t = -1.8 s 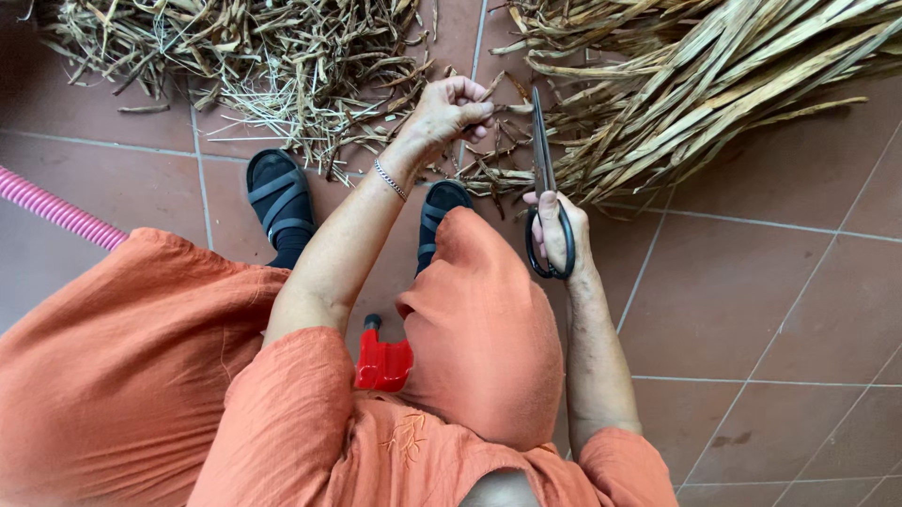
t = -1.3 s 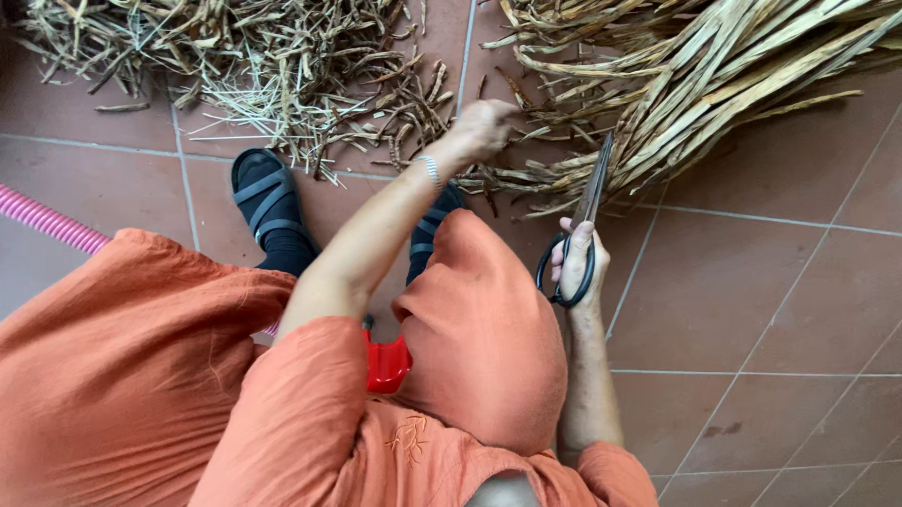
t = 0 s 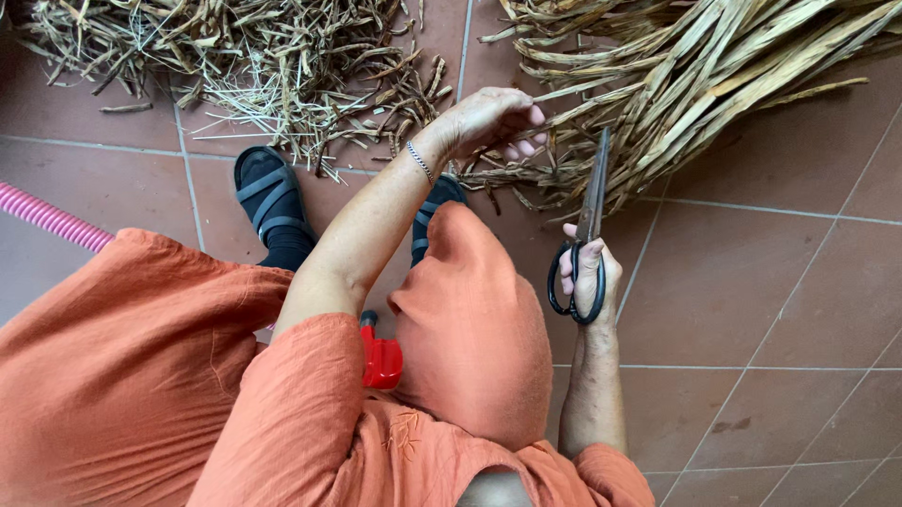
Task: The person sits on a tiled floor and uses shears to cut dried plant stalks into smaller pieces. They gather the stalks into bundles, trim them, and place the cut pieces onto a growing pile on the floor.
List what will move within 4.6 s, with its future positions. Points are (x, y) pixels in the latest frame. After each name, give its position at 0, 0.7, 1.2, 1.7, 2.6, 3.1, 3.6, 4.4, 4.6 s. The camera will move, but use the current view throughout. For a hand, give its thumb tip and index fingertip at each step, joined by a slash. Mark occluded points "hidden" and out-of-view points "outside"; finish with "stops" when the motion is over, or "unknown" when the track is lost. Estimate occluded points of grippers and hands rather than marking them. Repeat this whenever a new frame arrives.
black-handled metal shears: (588, 232) (531, 252) (573, 262) (569, 244) (524, 209) (525, 201) (617, 207) (628, 222) (613, 217)
single long dried stalk: (641, 73) (624, 105) (607, 95) (584, 90) (592, 84) (600, 89) hidden hidden hidden
left hand: (526, 98)/(535, 120) (525, 160)/(516, 155) (487, 139)/(487, 140) (448, 144)/(446, 146) (451, 149)/(474, 136) (459, 159)/(474, 155) (525, 124)/(539, 108) (583, 126)/(585, 115) (570, 142)/(572, 132)
right hand: (596, 243)/(569, 231) (524, 262)/(521, 253) (564, 275)/(568, 259) (587, 267)/(548, 240) (543, 220)/(509, 212) (536, 206)/(508, 213) (634, 211)/(593, 206) (649, 240)/(607, 217) (639, 229)/(594, 211)

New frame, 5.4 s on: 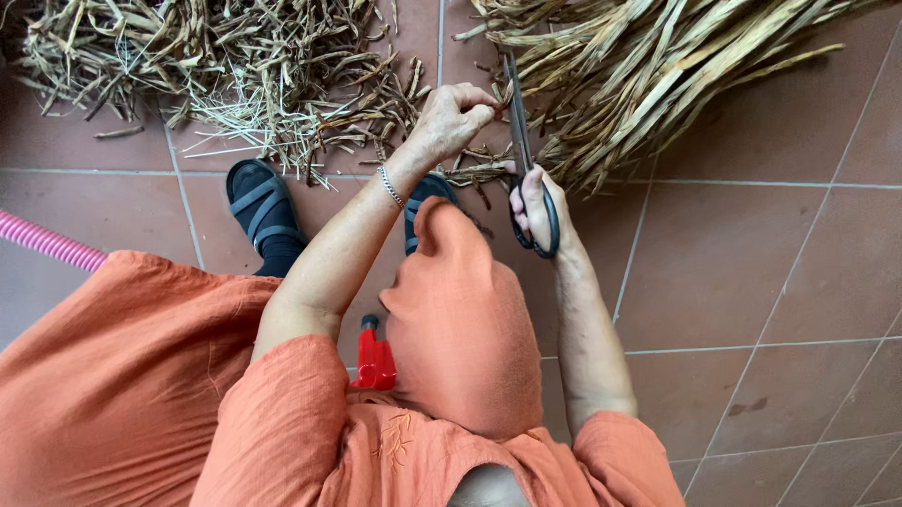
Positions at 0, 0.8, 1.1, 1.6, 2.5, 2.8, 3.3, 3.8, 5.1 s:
black-handled metal shears: (524, 162) (540, 127) (573, 167) (654, 178) (635, 222) (635, 227) (615, 270) (498, 208) (486, 220)
bunch of long dried stalks: (655, 21) (655, 21) (655, 21) (663, 2) outside outside outside outside (579, 2)
left hand: (487, 110)/(493, 105) (455, 63)/(452, 31) outside unknown
right hand: (535, 170)/(506, 168) (568, 129)/(515, 136) (606, 166)/(545, 165) (668, 196)/(617, 175) (662, 224)/(601, 228) (657, 226)/(600, 230) (623, 293)/(581, 258) (524, 221)/(481, 198) (493, 236)/(471, 220)

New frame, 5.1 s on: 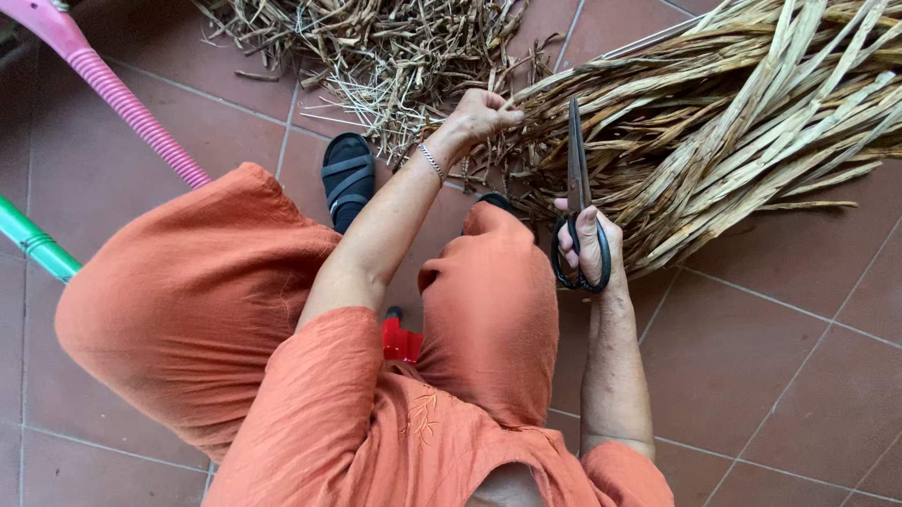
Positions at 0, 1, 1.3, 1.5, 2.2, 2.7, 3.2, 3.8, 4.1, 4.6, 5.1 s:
black-handled metal shears: (579, 201) (566, 206) (567, 202) (557, 193) (540, 174) (589, 211) (585, 211) (560, 175) (563, 181) (578, 201) (580, 203)
bunch of long dried stalks: (669, 92) (702, 91) (704, 89) (696, 88) (695, 88) (694, 82) (704, 78) (700, 82) (690, 80) (684, 58) (691, 59)
left hand: (526, 114)/(519, 117) (513, 112)/(510, 117) (502, 107)/(495, 110) (484, 104)/(485, 110) (452, 99)/(456, 73) (543, 97)/(548, 75) (553, 80)/(556, 75) (534, 113)/(531, 111) (480, 99)/(484, 88) (547, 70)/(551, 53) (540, 60)/(544, 63)
right hand: (590, 206)/(560, 205) (581, 211)/(546, 214) (570, 212)/(545, 210) (569, 204)/(542, 196) (545, 182)/(525, 190) (607, 207)/(565, 216) (598, 215)/(563, 215) (571, 177)/(539, 185) (576, 179)/(543, 192) (595, 196)/(557, 205) (596, 202)/(559, 205)

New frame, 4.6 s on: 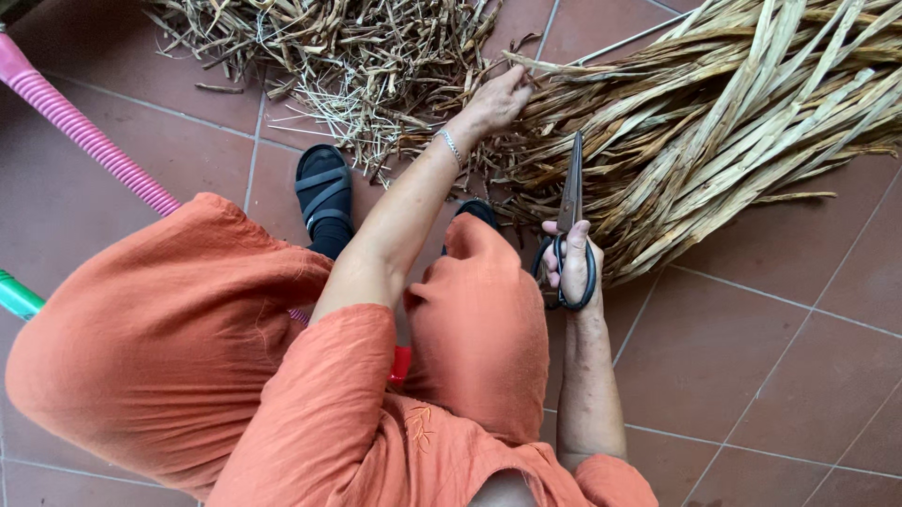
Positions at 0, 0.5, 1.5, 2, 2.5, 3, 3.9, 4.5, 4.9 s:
black-handled metal shears: (569, 225) (572, 228) (553, 200) (572, 197) (552, 202) (551, 194) (541, 190) (540, 189) (533, 183)
bunch of long dried stalks: (669, 85) (677, 91) (680, 88) (687, 94) (681, 95) (682, 96) (675, 93) stops
left hand: (531, 88)/(534, 70) (524, 82)/(528, 83) (534, 82)/(524, 84) (514, 96)/(511, 103) (505, 114)/(504, 120) (501, 115)/(497, 115) (484, 122)/(483, 133) (482, 127)/(479, 140) (474, 128)/(470, 138)
right hand: (587, 223)/(549, 227) (588, 230)/(551, 228) (563, 205)/(531, 204) (598, 190)/(548, 196) (573, 201)/(534, 205) (565, 194)/(527, 208) (551, 193)/(524, 193) (547, 193)/(523, 201) (544, 189)/(517, 194)

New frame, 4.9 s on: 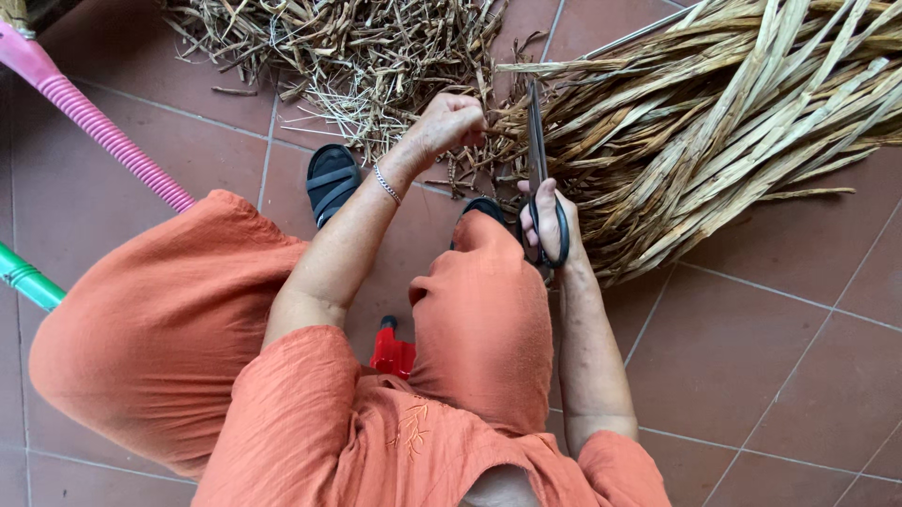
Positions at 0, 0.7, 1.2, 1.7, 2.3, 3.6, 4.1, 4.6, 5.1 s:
black-handled metal shears: (538, 176) (585, 150) (582, 185) (555, 169) (550, 167) (590, 251) (559, 252) (506, 238) (502, 224)
bunch of long dried stalks: (676, 85) (683, 73) (683, 63) (679, 76) (680, 90) (715, 136) (674, 124) (668, 127) (639, 87)
left hand: (479, 122)/(475, 132) (482, 109)/(478, 87) (536, 88)/(538, 84) (525, 113)/(528, 128) (521, 114)/(524, 124) (489, 126)/(527, 86) (448, 138)/(443, 125) (435, 77)/(437, 80) (422, 70)/(427, 73)
right hand: (548, 181)/(522, 188) (602, 140)/(557, 156) (605, 180)/(560, 189) (569, 169)/(537, 182) (567, 165)/(527, 181) (611, 280)/(567, 240) (584, 276)/(539, 243) (534, 255)/(488, 228) (527, 248)/(480, 220)

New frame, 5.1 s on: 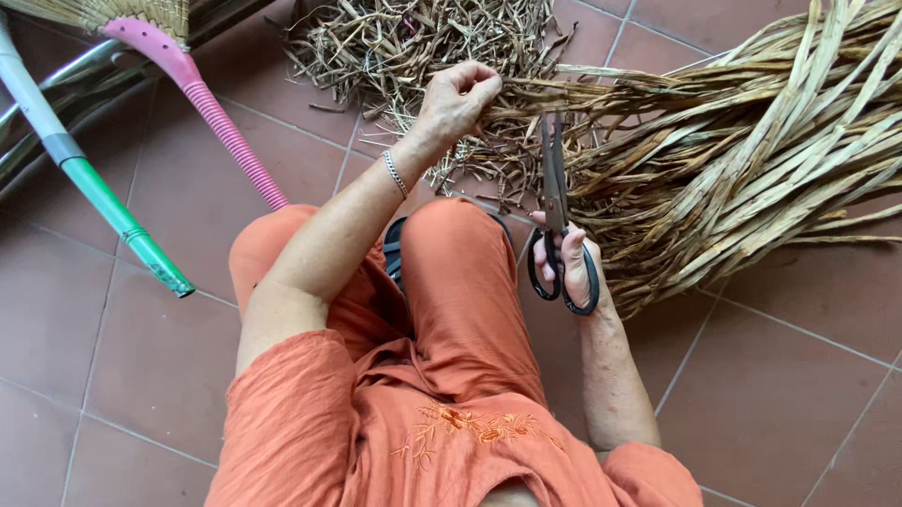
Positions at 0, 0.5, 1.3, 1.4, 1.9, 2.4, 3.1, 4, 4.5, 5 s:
black-handled metal shears: (557, 215) (551, 175) (544, 212) (538, 206) (535, 198) (550, 185) (538, 185) (512, 173) (526, 163) (638, 236)
bunch of long dried stalks: (691, 93) (687, 88) (672, 94) (672, 92) (672, 92) (673, 92) (666, 83) (667, 82) (696, 106) (696, 106)
left hand: (497, 84)/(499, 88) (513, 91)/(515, 85) (490, 95)/(489, 97) (492, 92)/(492, 93) (494, 92)/(494, 89) (472, 74)/(470, 84) (445, 63)/(456, 70) (431, 72)/(446, 77) (437, 81)/(439, 82) (489, 114)/(486, 84)
right hand: (581, 233)/(535, 216) (585, 180)/(527, 177) (571, 224)/(523, 216) (570, 218)/(518, 212) (573, 201)/(513, 205) (568, 197)/(524, 196) (569, 187)/(510, 194) (543, 179)/(493, 177) (540, 168)/(502, 181) (606, 240)/(624, 227)

